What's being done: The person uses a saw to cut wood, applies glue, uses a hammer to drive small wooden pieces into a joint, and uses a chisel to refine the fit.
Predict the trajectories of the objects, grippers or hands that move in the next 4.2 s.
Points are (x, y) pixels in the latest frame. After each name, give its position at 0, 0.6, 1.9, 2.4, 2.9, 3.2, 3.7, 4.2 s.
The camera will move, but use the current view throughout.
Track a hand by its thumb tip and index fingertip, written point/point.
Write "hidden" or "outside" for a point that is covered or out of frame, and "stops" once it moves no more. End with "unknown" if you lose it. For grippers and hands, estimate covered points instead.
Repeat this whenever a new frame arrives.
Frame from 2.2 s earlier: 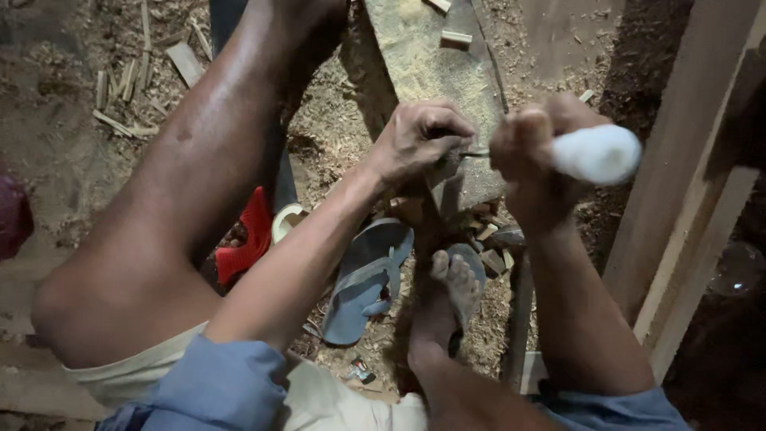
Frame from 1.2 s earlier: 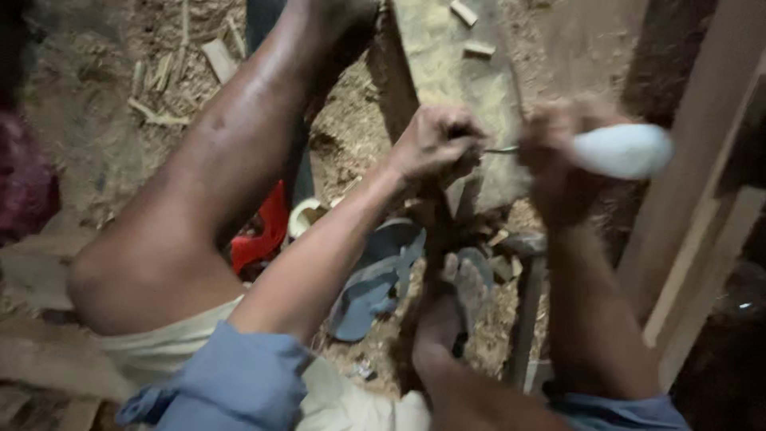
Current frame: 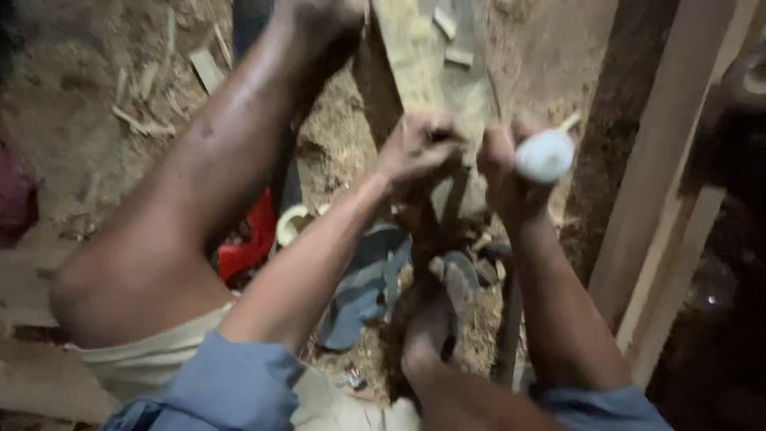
white-handled chisel with green blade: (505, 159) (538, 154) (549, 145) (538, 147) (515, 135) (589, 155) (600, 182) (587, 184)
left hand: (467, 142)/(469, 135) (465, 137)/(473, 134) (461, 133)/(480, 128) (458, 144)/(474, 136) (460, 136)/(477, 129) (472, 136)/(479, 131) (479, 174)/(473, 163) (481, 175)/(471, 160)
right hand: (508, 99)/(518, 117) (538, 126)/(541, 148) (496, 118)/(510, 139) (496, 118)/(505, 146) (494, 122)/(503, 146) (626, 144)/(618, 158) (643, 149)/(656, 163) (613, 170)/(636, 165)

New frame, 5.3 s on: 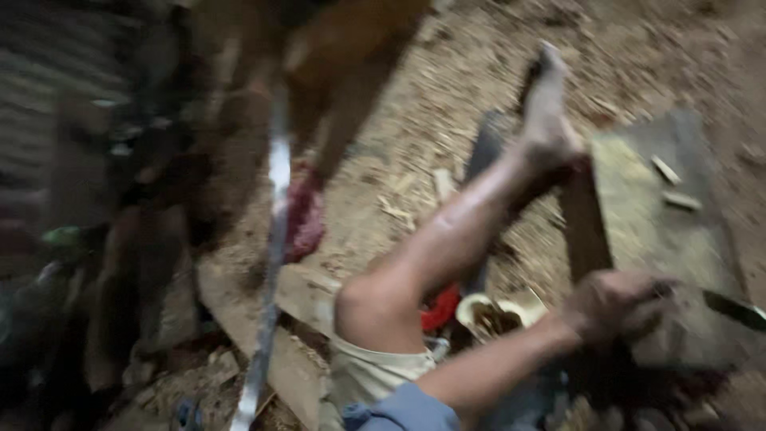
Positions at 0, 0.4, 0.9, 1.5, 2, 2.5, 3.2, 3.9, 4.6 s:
white-handled chisel with green blade: (742, 312) (706, 299) (680, 289) (680, 289) (688, 295) (728, 371) (640, 368) (638, 365) (654, 358)
small bamboo peg: hidden hidden hidden (660, 348) (646, 340) (627, 296) (608, 276) (608, 278) (600, 280)
left hand: (669, 304)/(666, 286) (656, 221)/(630, 172) (621, 301)/(611, 282) (647, 348)/(654, 334) (631, 338)/(643, 324) (621, 307)/(630, 279) (604, 276)/(612, 248) (605, 279)/(613, 249) (596, 295)/(604, 270)
right hand: (564, 219)/(559, 221) (520, 226)/(509, 230) (708, 292)/(677, 297) (681, 371)/(700, 349) (733, 337)/outside (712, 396)/(702, 376) (642, 403)/(652, 362) (643, 406)/(650, 365) (664, 395)/(671, 354)

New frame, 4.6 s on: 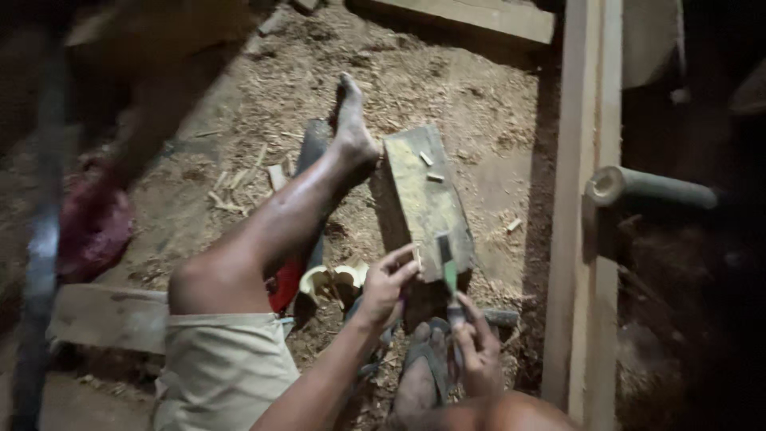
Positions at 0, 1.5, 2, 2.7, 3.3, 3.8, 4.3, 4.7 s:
white-handled chisel with green blade: (454, 305) (441, 311) (443, 309) (457, 285) (430, 261) (455, 277) stops
small bamboo peg: (418, 256) (423, 244) (429, 241) (407, 258) (533, 316) (645, 368) hidden hidden
left hand: (416, 267)/(419, 250) (419, 248)/(423, 233) (428, 250)/(431, 233) (402, 266)/(409, 244) (393, 284)/(399, 263) (464, 339)/(466, 316) (451, 339)/(453, 333) (442, 343)/(444, 338)
right hand: (462, 325)/(462, 297) (447, 332)/(449, 300) (448, 326)/(452, 298) (456, 306)/(468, 294) (434, 276)/(443, 263) (645, 371)/(641, 369) (579, 382)/(585, 379) (468, 345)/(474, 334)

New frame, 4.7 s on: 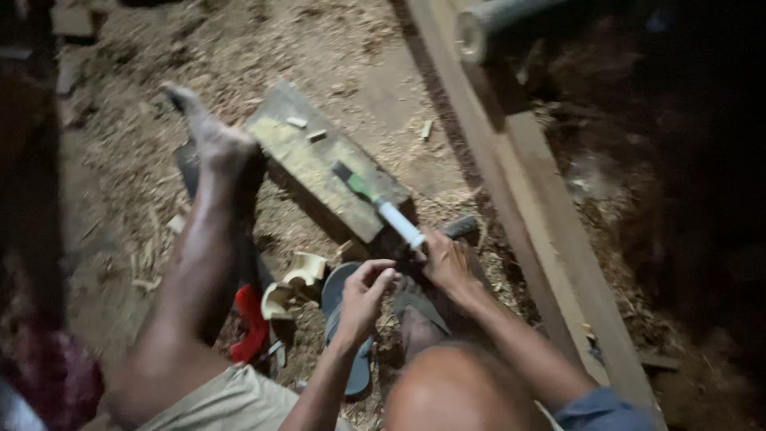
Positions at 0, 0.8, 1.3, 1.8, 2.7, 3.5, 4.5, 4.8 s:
white-handled chisel with green blade: (377, 202) (381, 206) (382, 206) (404, 226) (369, 171) (389, 145) (362, 162) (358, 165)
small bamboo peg: hidden (371, 265) (348, 252) (341, 207) (350, 199) (345, 197) (341, 202) hidden
left hand: (389, 271)/(392, 264) (376, 275)/(379, 259) (352, 254)/(346, 246) (345, 210)/(340, 208) (356, 204)/(346, 197) (351, 196)/(341, 196) (346, 199)/(344, 191) (348, 197)/(348, 194)
right hand: (420, 253)/(420, 240) (409, 249)/(410, 249) (392, 228)/(398, 217) (416, 250)/(413, 241) (333, 156)/(354, 152) (363, 101)/(373, 96) (326, 134)/(343, 140) (320, 140)/(339, 148)

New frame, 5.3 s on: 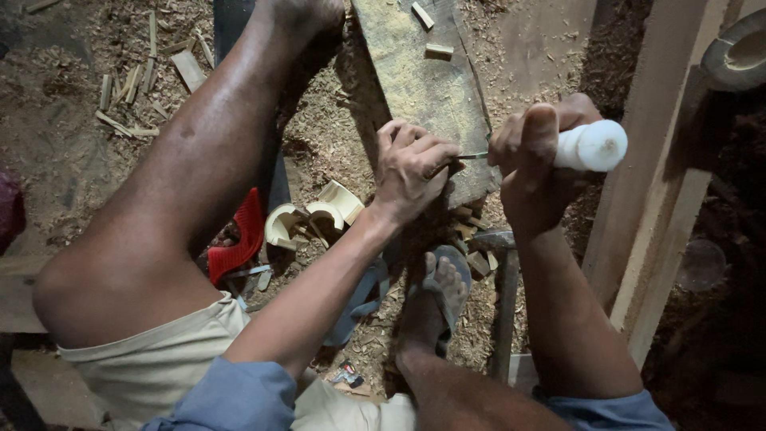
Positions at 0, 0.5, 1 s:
white-handled chisel with green blade: (524, 151) (512, 163) (536, 195)
left hand: (458, 162)/(456, 152) (454, 157)/(455, 151) (469, 174)/(469, 164)
right hand: (541, 115)/(547, 131) (522, 136)/(518, 157) (531, 211)/(587, 198)

